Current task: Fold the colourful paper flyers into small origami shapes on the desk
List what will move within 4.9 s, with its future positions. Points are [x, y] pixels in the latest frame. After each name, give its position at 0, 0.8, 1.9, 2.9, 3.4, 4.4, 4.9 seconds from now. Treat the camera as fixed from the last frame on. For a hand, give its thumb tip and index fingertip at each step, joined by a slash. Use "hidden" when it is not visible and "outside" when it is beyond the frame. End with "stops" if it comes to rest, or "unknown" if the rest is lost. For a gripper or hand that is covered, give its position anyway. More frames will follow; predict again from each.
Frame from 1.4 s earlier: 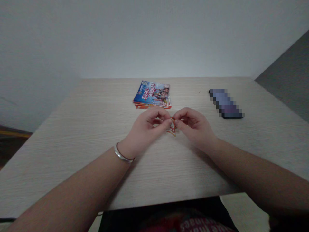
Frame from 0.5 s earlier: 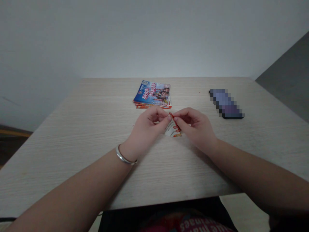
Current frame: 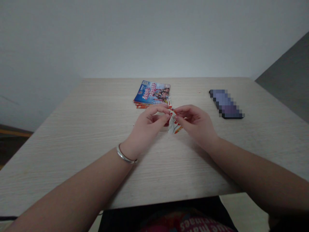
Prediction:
folded red paper flyer: [173, 123] [174, 127] [172, 117] [172, 112] [170, 116] [172, 125] [173, 127]
left hand: [172, 117]/[170, 116] [174, 120]/[169, 118] [171, 119]/[164, 123] [174, 120]/[173, 113] [175, 118]/[172, 114] [175, 119]/[172, 120] [176, 122]/[173, 123]
right hand: [173, 118]/[174, 113] [172, 122]/[171, 120] [174, 115]/[178, 112] [179, 111]/[181, 108] [174, 121]/[176, 110] [173, 117]/[177, 120] [171, 119]/[179, 122]

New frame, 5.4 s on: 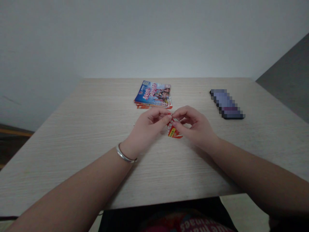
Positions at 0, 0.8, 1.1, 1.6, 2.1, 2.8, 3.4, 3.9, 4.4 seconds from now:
folded red paper flyer: [173, 129] [181, 125] [181, 126] [181, 122] [182, 122] [183, 121] [183, 121] [175, 121] [172, 123]
left hand: [173, 118]/[172, 118] [168, 125]/[168, 126] [163, 124]/[163, 126] [170, 123]/[172, 122] [169, 122]/[171, 123] [170, 123]/[170, 126] [173, 123]/[172, 123] [169, 117]/[167, 118] [168, 114]/[166, 117]
right hand: [173, 124]/[173, 120] [173, 124]/[174, 128] [175, 124]/[177, 128] [177, 122]/[176, 124] [177, 122]/[174, 123] [177, 123]/[180, 122] [176, 122]/[181, 121] [172, 119]/[173, 115] [169, 123]/[170, 120]

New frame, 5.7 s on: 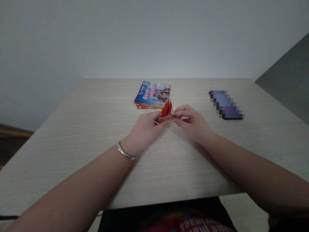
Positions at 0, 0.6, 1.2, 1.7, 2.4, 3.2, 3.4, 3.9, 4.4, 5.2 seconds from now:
folded red paper flyer: [166, 113] [166, 120] [171, 126] [170, 128] [169, 124] [171, 120] [172, 121] [170, 115] stops
left hand: [169, 121]/[170, 120] [170, 129]/[169, 126] [166, 129]/[170, 118] [164, 131]/[166, 130] [165, 130]/[166, 129] [166, 126]/[168, 105] [167, 127]/[167, 101] [168, 123]/[165, 113] [165, 121]/[165, 118] [167, 121]/[164, 121]
right hand: [174, 121]/[172, 119] [169, 123]/[171, 121] [173, 119]/[174, 112] [175, 123]/[173, 123] [170, 127]/[168, 126] [171, 125]/[173, 119] [171, 126]/[172, 120] [171, 117]/[176, 117] [171, 121]/[173, 119] [170, 119]/[174, 120]

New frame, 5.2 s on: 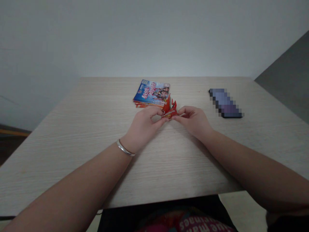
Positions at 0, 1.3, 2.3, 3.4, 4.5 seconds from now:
folded red paper flyer: [170, 111] [170, 112] [173, 116] stops
left hand: [167, 119]/[164, 119] [169, 123]/[169, 123] [167, 122]/[162, 130] [169, 118]/[169, 116] [168, 118]/[170, 116]
right hand: [171, 117]/[174, 118] [171, 115]/[172, 115] [174, 109]/[175, 107] [172, 118]/[171, 118] [173, 118]/[175, 113]

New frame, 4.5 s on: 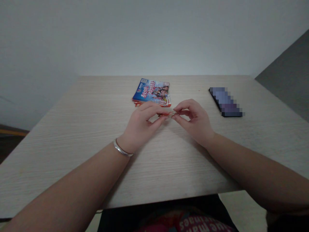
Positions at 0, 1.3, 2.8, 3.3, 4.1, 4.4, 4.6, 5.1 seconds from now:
folded red paper flyer: [171, 115] [168, 113] [166, 119] [167, 118] [170, 119] [168, 116] stops
left hand: [168, 117]/[170, 114] [169, 114]/[168, 111] [162, 123]/[157, 121] [162, 122]/[157, 122] [168, 118]/[157, 123] [163, 118]/[160, 122] [164, 120]/[164, 122] [166, 118]/[168, 120]
right hand: [173, 116]/[175, 112] [169, 116]/[173, 118] [177, 119]/[170, 117] [184, 114]/[176, 114] [178, 113]/[175, 113] [171, 119]/[169, 104] [168, 123]/[173, 97] [168, 119]/[170, 118]

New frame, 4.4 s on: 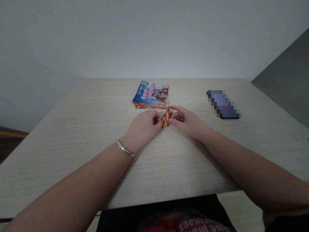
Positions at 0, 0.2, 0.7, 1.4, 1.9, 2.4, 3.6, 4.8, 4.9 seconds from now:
left hand: [162, 120]/[159, 124] [162, 122]/[162, 123] [164, 120]/[166, 122] [167, 125]/[164, 125] [166, 124]/[164, 123] [165, 123]/[166, 118] [162, 120]/[164, 115] [163, 117]/[165, 115] [163, 118]/[165, 114]
right hand: [169, 121]/[167, 107] [166, 125]/[171, 100] [166, 121]/[168, 120] [168, 123]/[170, 125] [169, 123]/[170, 125] [168, 123]/[170, 115] [171, 121]/[167, 118] [167, 119]/[169, 118] [168, 120]/[166, 119]

